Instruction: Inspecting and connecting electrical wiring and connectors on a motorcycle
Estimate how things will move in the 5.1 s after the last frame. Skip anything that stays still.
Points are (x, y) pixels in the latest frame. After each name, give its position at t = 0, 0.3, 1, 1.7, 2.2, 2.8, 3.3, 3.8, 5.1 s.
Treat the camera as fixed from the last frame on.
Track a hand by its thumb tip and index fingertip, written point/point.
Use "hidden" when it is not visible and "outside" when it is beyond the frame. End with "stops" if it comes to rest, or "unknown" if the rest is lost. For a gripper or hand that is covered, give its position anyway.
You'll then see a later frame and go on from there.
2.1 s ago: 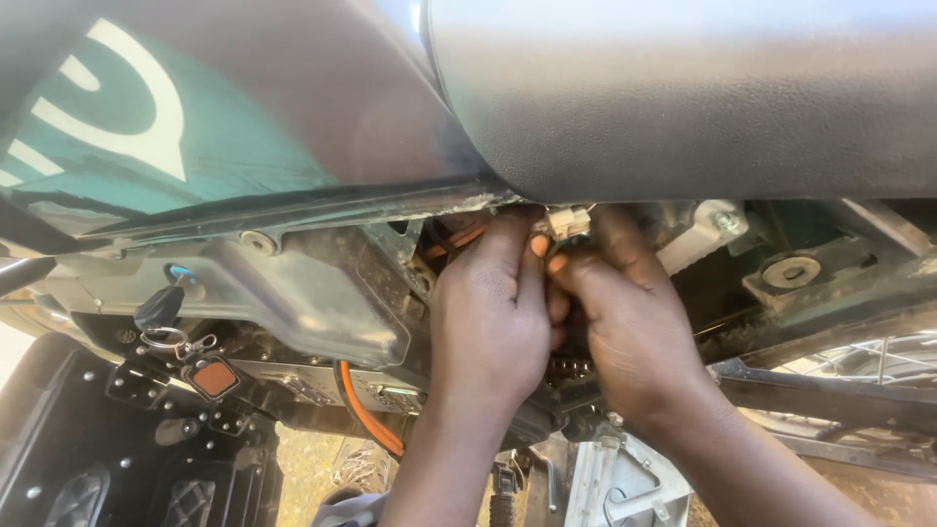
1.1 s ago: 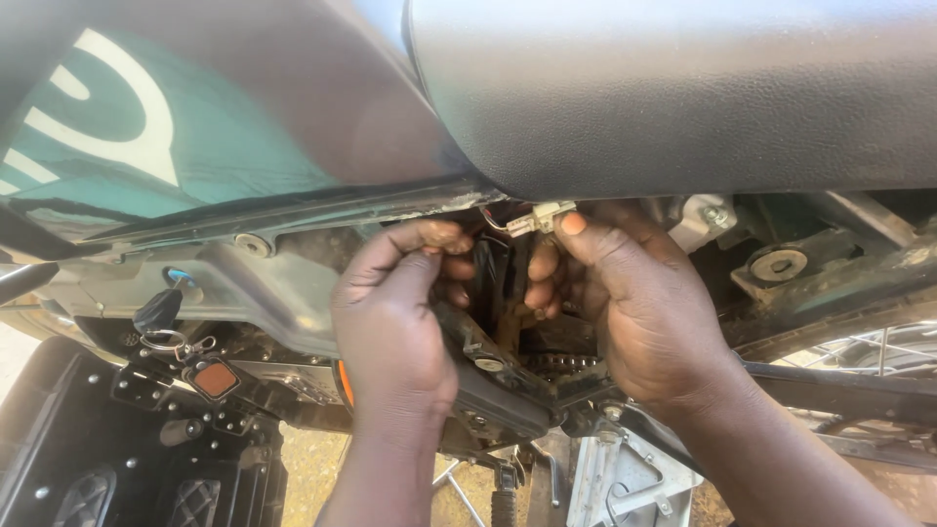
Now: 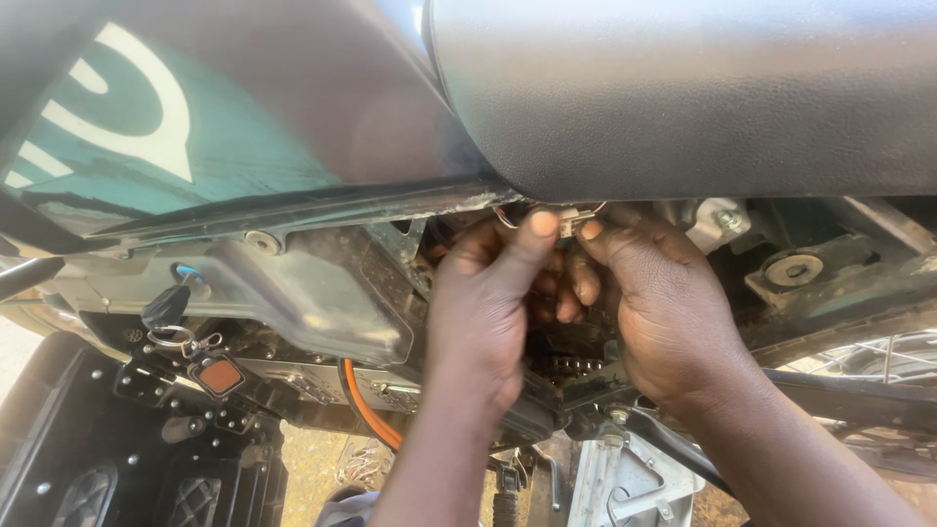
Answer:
left hand: (555, 212)/(560, 241) (551, 224)/(553, 246) (548, 222)/(548, 230) (544, 239)/(540, 230) (573, 221)/(550, 225) (506, 283)/(516, 260) (520, 267)/(536, 203) (540, 234)/(554, 211) (384, 249)/(462, 257)
right hand: (586, 222)/(575, 248) (587, 229)/(584, 253) (580, 235)/(563, 238) (586, 225)/(562, 239) (574, 223)/(565, 227) (574, 231)/(572, 223) (558, 228)/(564, 217) (555, 262)/(550, 199) (626, 193)/(565, 254)

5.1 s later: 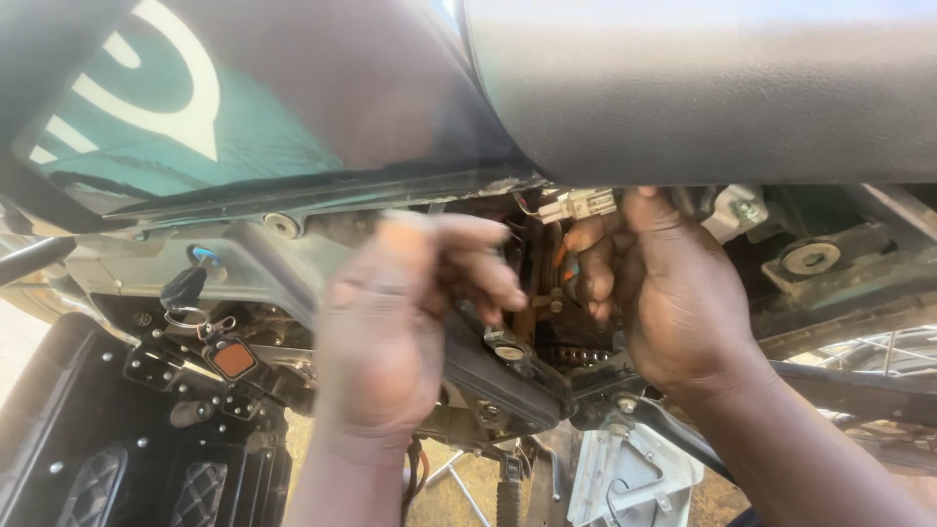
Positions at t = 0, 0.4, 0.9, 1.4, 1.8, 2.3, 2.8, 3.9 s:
orange power cable with black plug: (416, 457) (416, 457) (416, 457) (416, 457) (416, 457) (416, 457) (416, 457) (387, 405)
left hand: (416, 227)/(490, 237) (362, 234)/(394, 236) (296, 226)/(405, 207) (399, 250)/(400, 237) (371, 273)/(380, 257) (381, 286)/(386, 273) (397, 283)/(401, 269) (366, 396)/(338, 418)
right hand: (646, 180)/(582, 241) (570, 295)/(567, 273) (512, 304)/(473, 293) (509, 245)/(508, 229) (504, 268)/(483, 241) (529, 315)/(524, 319) (536, 314)/(515, 298) (498, 253)/(499, 209)

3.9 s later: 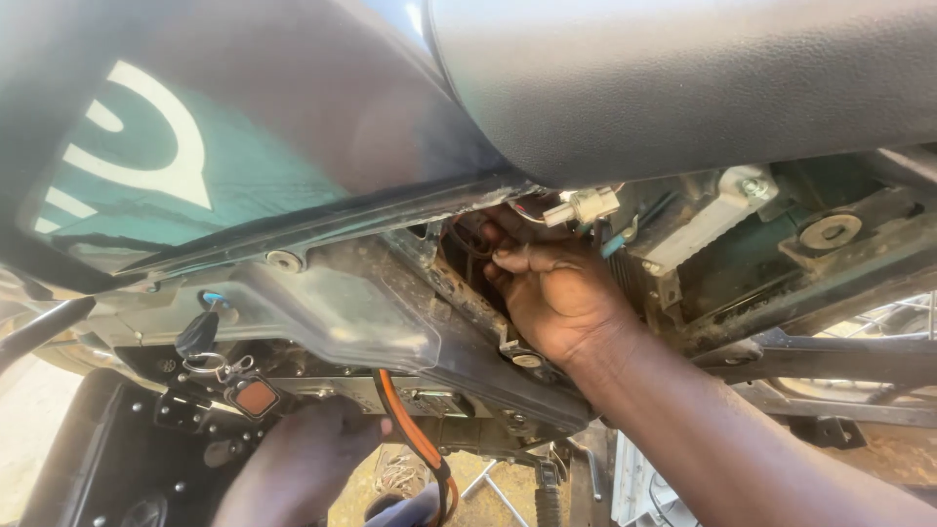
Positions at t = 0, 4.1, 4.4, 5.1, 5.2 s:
orange power cable with black plug: (410, 430) hidden (426, 415) (416, 422) (410, 431)
right hand: (502, 265)/(499, 220) (498, 266)/(495, 227) (487, 269)/(489, 223) (493, 266)/(477, 232) (491, 268)/(479, 228)

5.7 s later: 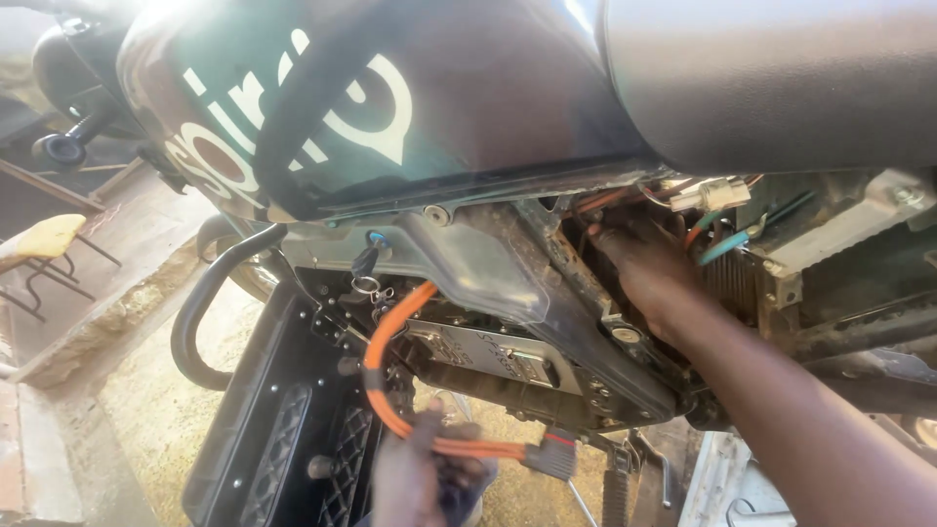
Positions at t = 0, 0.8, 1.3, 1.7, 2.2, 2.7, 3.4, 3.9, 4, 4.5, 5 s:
orange power cable with black plug: (384, 407) (418, 348) (430, 329) (421, 342) (367, 425) (358, 417) (398, 408) (386, 402) (387, 400) (390, 390) (401, 386)
left hand: (441, 403)/(463, 430) (409, 335)/(410, 320) (473, 339)/(475, 341) (461, 361)/(463, 348) (435, 460)/(447, 475) (432, 453)/(460, 460) (473, 480)/(482, 454) (470, 497)/(479, 451) (472, 497)/(481, 451) (468, 489)/(480, 415) (473, 490)/(491, 417)
right hand: (597, 228)/(592, 221) (494, 393)/(498, 388) (511, 360)/(505, 356) (487, 441)/(491, 419) outside/(487, 523) outside/(493, 493) outside/(474, 469) outside/(480, 478) outside/(486, 476) outside/(489, 468) outside/(513, 480)

